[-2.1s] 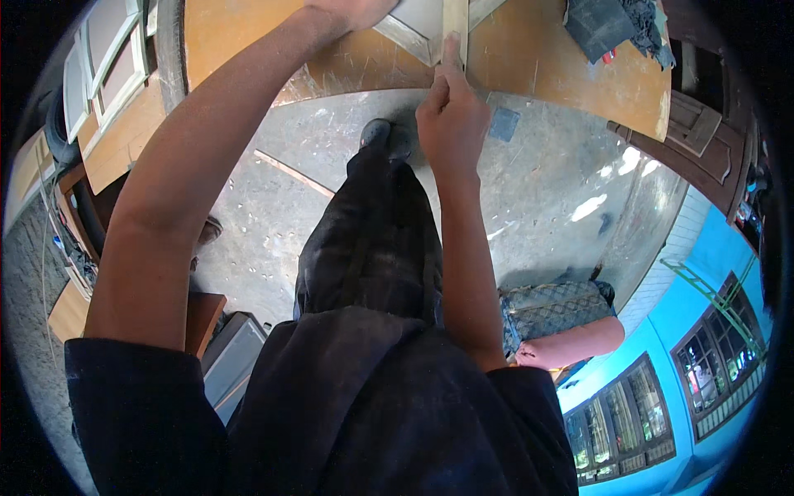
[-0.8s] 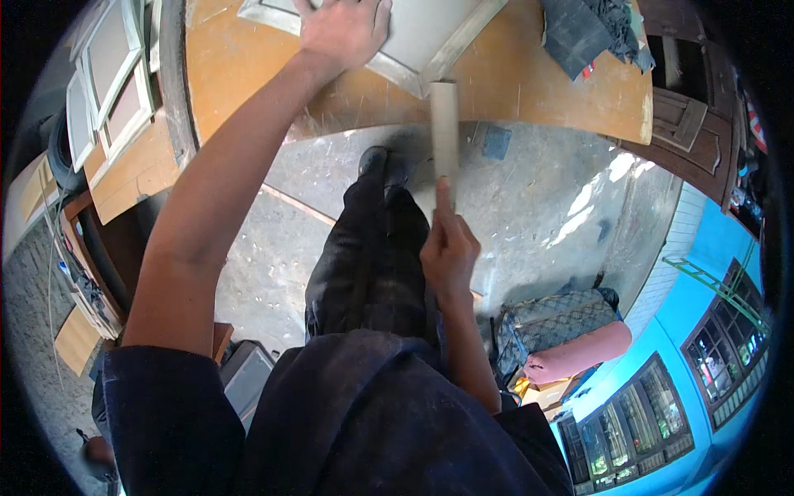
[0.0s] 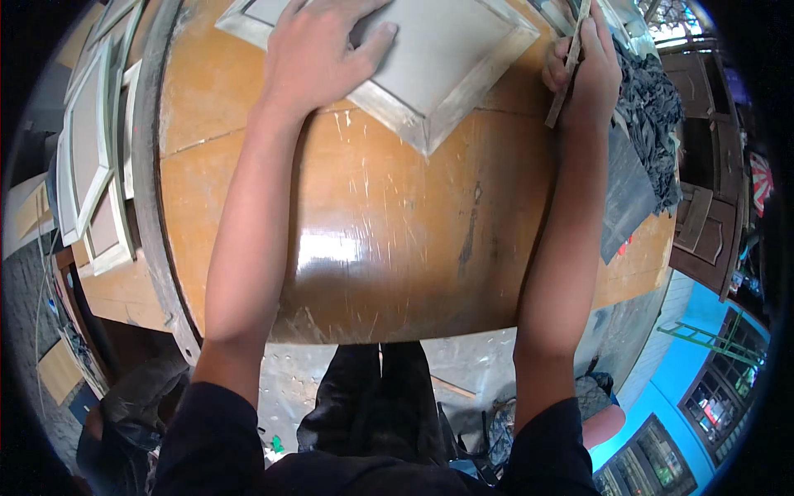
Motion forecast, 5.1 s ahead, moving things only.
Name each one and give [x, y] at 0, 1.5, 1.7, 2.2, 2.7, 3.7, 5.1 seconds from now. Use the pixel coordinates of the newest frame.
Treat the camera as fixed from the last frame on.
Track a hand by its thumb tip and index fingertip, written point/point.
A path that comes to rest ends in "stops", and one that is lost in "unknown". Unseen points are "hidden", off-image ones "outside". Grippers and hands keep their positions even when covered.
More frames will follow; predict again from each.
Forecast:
wooden picture frame with gray backing: [403, 31] [406, 41] [445, 32] [455, 40] [480, 122] [520, 167] [516, 178]
long wooden sanding stick: [572, 56] [566, 56] [589, 44] [486, 195] [483, 309] [496, 304] [510, 286]
left hand: [401, 27]/outside [409, 113]/[421, 77] [438, 55]/[410, 59] [452, 64]/[424, 15] [500, 115]/[485, 61] [521, 163]/[519, 110] [520, 160]/[520, 110]
right hand: [594, 24]/outside [603, 28]/outside [579, 47]/[565, 18] [483, 267]/[509, 219] [459, 366]/[437, 366] [476, 346]/[441, 370] [479, 337]/[432, 363]

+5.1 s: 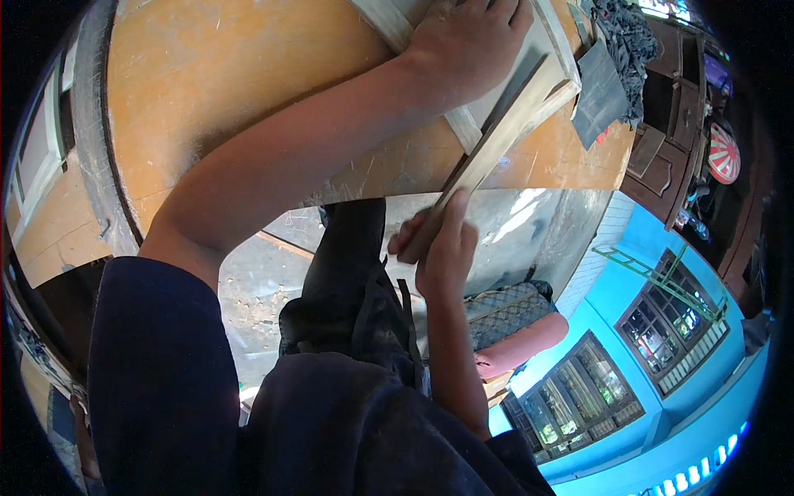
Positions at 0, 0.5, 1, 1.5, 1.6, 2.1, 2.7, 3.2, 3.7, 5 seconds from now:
wooden picture frame with gray backing: [502, 50] [515, 61] [514, 60] [507, 62] [515, 67] [500, 83] [492, 73] [481, 69] [481, 63] [433, 18]
long wooden sanding stick: [489, 151] [459, 193] [466, 184] [477, 163] [456, 212] [472, 179] [565, 181] [616, 144] [614, 147] [594, 90]
left hand: [509, 34]/outside [512, 38]/[521, 1] [503, 42]/[507, 2] [509, 50]/[511, 10] [505, 42]/outside [509, 44]/[517, 6] [485, 39]/outside [478, 24]/outside [472, 31]/outside [337, 81]/[358, 33]
right hand: [459, 203]/[407, 238] [435, 238]/[391, 271] [436, 230]/[395, 262] [452, 218]/[408, 248] [433, 252]/[394, 281] [448, 231]/[406, 261] [534, 219]/[483, 228] [612, 156]/[564, 130] [608, 163]/[558, 135] [553, 117]/[516, 115]

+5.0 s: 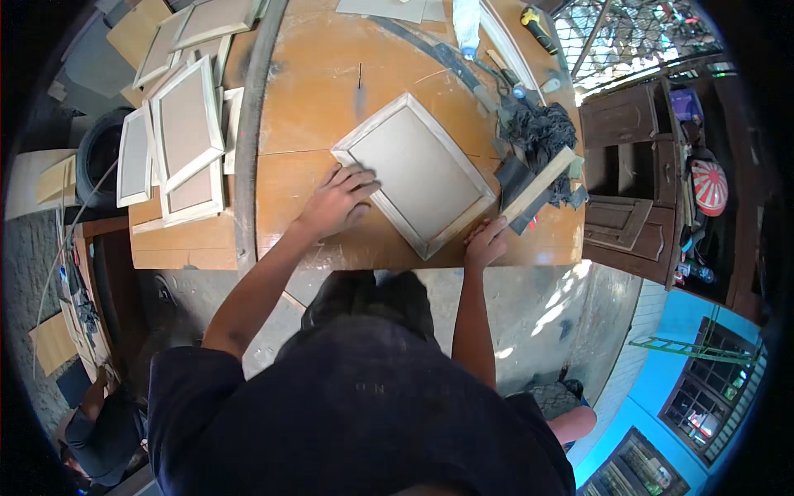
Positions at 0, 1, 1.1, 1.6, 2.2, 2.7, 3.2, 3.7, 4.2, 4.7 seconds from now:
wooden picture frame with gray backing: [413, 174] [337, 168] [342, 167] [352, 147] [370, 97] [407, 158] [381, 202] [372, 187] [373, 196] [361, 194]
long wooden sanding stick: [533, 190] [533, 171] [531, 172] [535, 178] [532, 174] [531, 172] stops
left hand: [368, 211]/[377, 186] [293, 186]/[272, 172] [297, 183]/[279, 174] [306, 164]/[305, 155] [252, 164]/[256, 136] [290, 188]/[285, 148] [333, 191]/[328, 172] [331, 181]/[324, 164] [337, 201]/[330, 171] [329, 190]/[316, 170]
right hand: [504, 219]/[482, 223] [506, 202]/[494, 205] [506, 202]/[494, 206] [509, 205]/[498, 207] [508, 203]/[501, 205] [505, 202]/[500, 203] [507, 201]/[502, 204] [506, 202]/[497, 206] [507, 202]/[496, 207] [506, 201]/[502, 203]

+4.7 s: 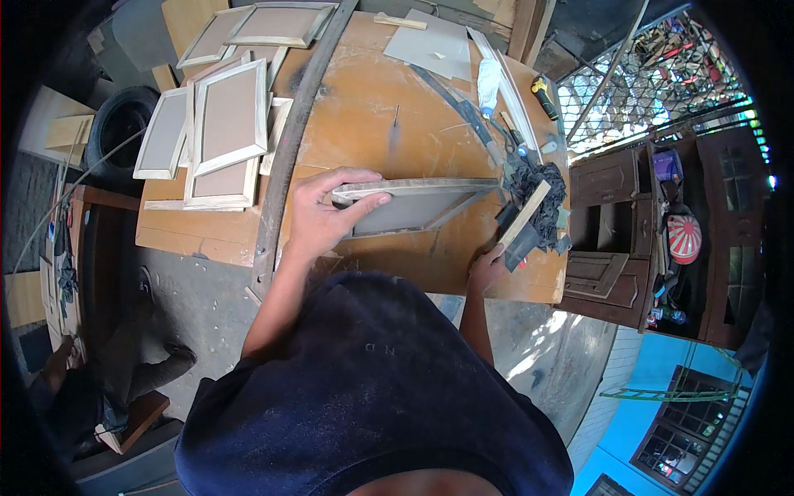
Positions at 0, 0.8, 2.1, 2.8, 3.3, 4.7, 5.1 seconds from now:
wooden picture frame with gray backing: [409, 207] [428, 201] [395, 184] [467, 164] [463, 153] [419, 196] [409, 200]
long wooden sanding stick: [522, 217] [521, 217] [505, 209] [564, 211] [600, 180] [457, 141] [420, 174]
left hand: [384, 198]/[376, 180] [430, 175]/[424, 160] [318, 161]/[317, 147] [365, 148]/[360, 129] [349, 133]/[353, 125] [397, 210]/[399, 207] [386, 212]/[384, 200]
right hand: [500, 245]/[495, 248] [498, 244]/[487, 248] [488, 239]/[476, 243] [527, 228]/[518, 225] [538, 225]/[542, 222] [490, 229]/[497, 210] [502, 217]/[502, 191]

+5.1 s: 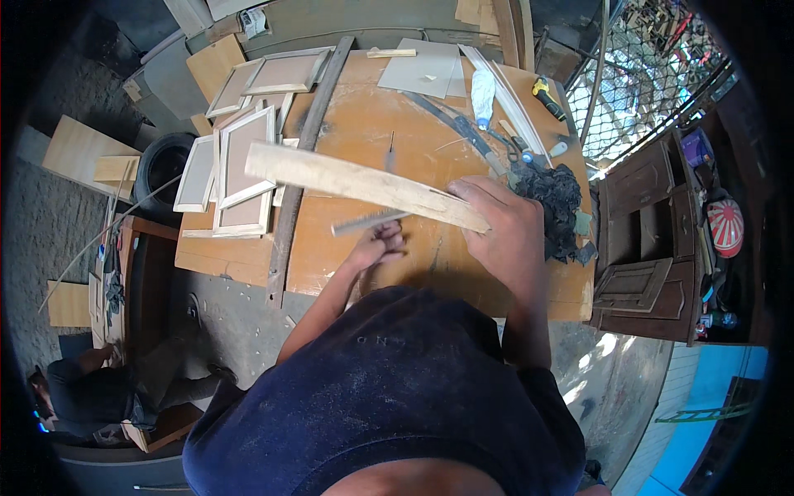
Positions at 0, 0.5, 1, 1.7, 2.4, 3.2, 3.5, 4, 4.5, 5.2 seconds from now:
wooden picture frame with gray backing: [397, 217] [425, 209] [422, 235] [414, 232] [416, 237] [421, 233] stops
long wooden sanding stick: [370, 184] [459, 95] [379, 147] [490, 126] [430, 201] [434, 231] [436, 234] [429, 235] [443, 201] [433, 224]
left hand: [392, 234]/[392, 223] [369, 274]/[369, 275] [406, 144]/[419, 147] [430, 150]/[436, 149] [424, 133]/[428, 148] [435, 119]/[429, 154] stops
right hand: [467, 216]/[459, 188] [481, 171]/[475, 156] [450, 194]/[441, 176] [520, 184]/[498, 186] [453, 186]/[462, 195] [459, 191]/[462, 195] [449, 202]/[458, 212] [451, 197]/[456, 205] [456, 192]/[463, 196] [450, 193]/[458, 194]

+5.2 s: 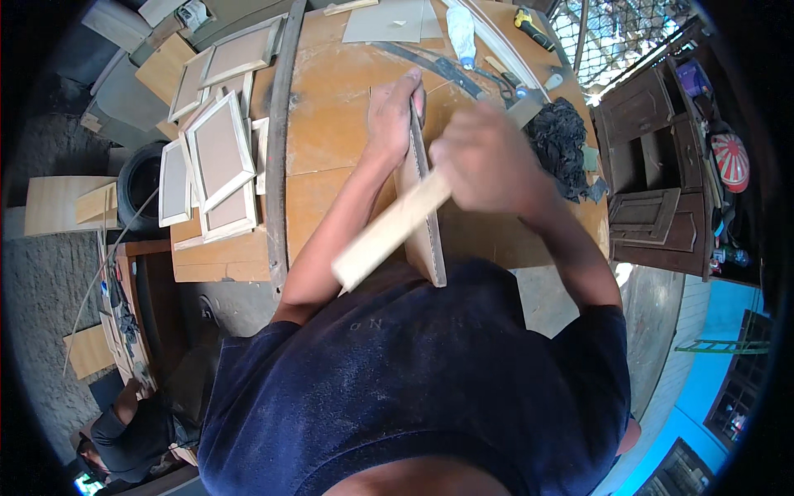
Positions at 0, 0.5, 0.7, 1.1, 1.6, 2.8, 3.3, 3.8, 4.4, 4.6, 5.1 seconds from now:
long wooden sanding stick: [434, 190] [433, 192] [439, 154] [429, 204] [439, 154] [446, 133] [446, 123] [442, 138] [444, 119] [434, 156] [428, 161]
left hand: [412, 69]/[413, 108] [416, 73]/[417, 112] [410, 73]/[413, 112] [410, 71]/[412, 110] [408, 72]/[410, 110] [401, 71]/[404, 108] [387, 62]/[413, 108] [390, 70]/[415, 111] [392, 66]/[418, 106] stops
right hand: [449, 152]/[457, 151] [443, 152]/[456, 160] [456, 136]/[465, 140] [445, 148]/[453, 153] [451, 134]/[464, 141] [460, 95]/[472, 118] [451, 101]/[462, 103] [452, 119]/[458, 117] [454, 106]/[459, 103] [448, 120]/[451, 117] [445, 120]/[450, 114]

